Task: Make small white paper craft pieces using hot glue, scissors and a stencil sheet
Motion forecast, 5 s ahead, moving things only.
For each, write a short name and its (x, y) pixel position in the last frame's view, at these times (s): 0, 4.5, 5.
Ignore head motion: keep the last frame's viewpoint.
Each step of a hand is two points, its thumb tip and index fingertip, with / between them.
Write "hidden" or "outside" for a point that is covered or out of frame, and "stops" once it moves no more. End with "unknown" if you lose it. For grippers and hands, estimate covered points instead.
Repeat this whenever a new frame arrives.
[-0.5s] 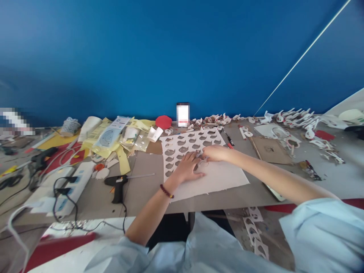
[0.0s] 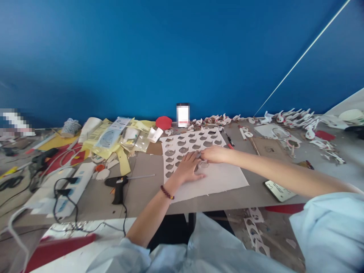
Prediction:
white stencil sheet with cut-outs: (204, 165) (253, 147) (291, 152)
left hand: (204, 177)/(202, 162) (199, 161)/(201, 149) (199, 161)/(201, 151)
right hand: (208, 160)/(206, 162) (302, 174)/(295, 172) (289, 187)/(294, 195)

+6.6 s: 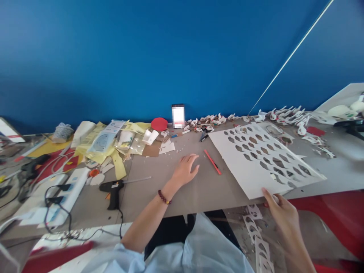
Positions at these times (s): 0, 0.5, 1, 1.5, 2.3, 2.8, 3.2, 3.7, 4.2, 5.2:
small white curved cut-out piece: hidden hidden (257, 181) (191, 149) (187, 151) (185, 149) (183, 148) (184, 148) (183, 148) (181, 148)
red utility knife: (213, 162) (213, 162) (213, 162) (213, 162) (208, 158) (209, 156) (199, 142) (201, 145) (196, 152) (193, 153)
left hand: (197, 166)/(200, 157) (198, 167)/(201, 160) (198, 165)/(200, 158) (191, 154)/(189, 151) (186, 151)/(185, 149) (186, 151)/(182, 150) (185, 151)/(180, 150) (185, 150)/(181, 148) (183, 149)/(180, 148) (179, 149)/(178, 151)

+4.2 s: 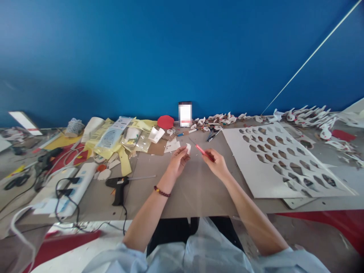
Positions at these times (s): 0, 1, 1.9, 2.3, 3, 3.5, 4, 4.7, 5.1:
right hand: (202, 155)/(202, 154) (202, 155)/(200, 154) (203, 155)/(200, 154) (203, 155)/(200, 155) (203, 155)/(200, 155) (204, 155)/(201, 155) (205, 154)/(202, 154) (208, 150)/(203, 157) (208, 150)/(205, 158)

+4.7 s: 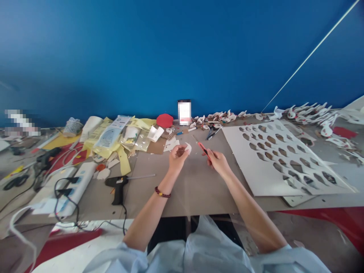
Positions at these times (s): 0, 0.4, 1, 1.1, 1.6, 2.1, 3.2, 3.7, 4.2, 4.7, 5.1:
left hand: (191, 150)/(186, 148) (190, 149)/(186, 147) (187, 153)/(186, 140) (187, 154)/(187, 140) (191, 151)/(185, 139) (193, 152)/(186, 147) (186, 148)/(184, 146) (188, 150)/(185, 148) (187, 150)/(185, 148) (189, 150)/(188, 148) (187, 149)/(185, 147)
right hand: (207, 149)/(202, 156) (207, 149)/(204, 157) (203, 152)/(202, 160) (204, 152)/(202, 159) (206, 150)/(203, 155) (207, 149)/(203, 155) (202, 155)/(200, 157) stops

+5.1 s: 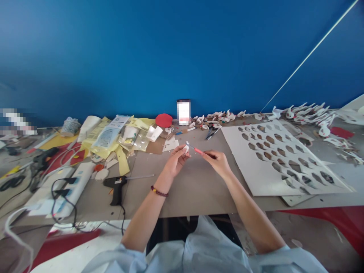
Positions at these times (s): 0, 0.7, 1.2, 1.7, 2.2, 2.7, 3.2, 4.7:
right hand: (202, 154)/(201, 156) (203, 155)/(201, 157) (202, 155)/(200, 157) (206, 149)/(203, 154) (210, 147)/(204, 153) (203, 153)/(200, 154) (201, 157)/(199, 156) (201, 156)/(199, 156)

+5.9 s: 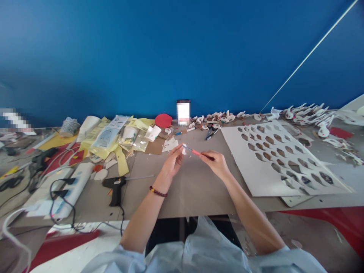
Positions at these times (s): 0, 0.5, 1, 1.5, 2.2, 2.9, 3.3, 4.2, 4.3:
small white curved cut-out piece: (184, 149) (186, 149) (190, 153) (188, 152) (186, 152) (188, 153) (187, 152) (191, 153) (192, 154)
red utility knife: (200, 155) (200, 155) (206, 150) (204, 150) stops
left hand: (183, 148)/(181, 144) (184, 149)/(183, 145) (191, 152)/(188, 149) (188, 151)/(185, 147) (186, 148)/(183, 147) (188, 150)/(187, 149) (188, 150)/(184, 148) (194, 155)/(189, 148) (195, 156)/(190, 150)

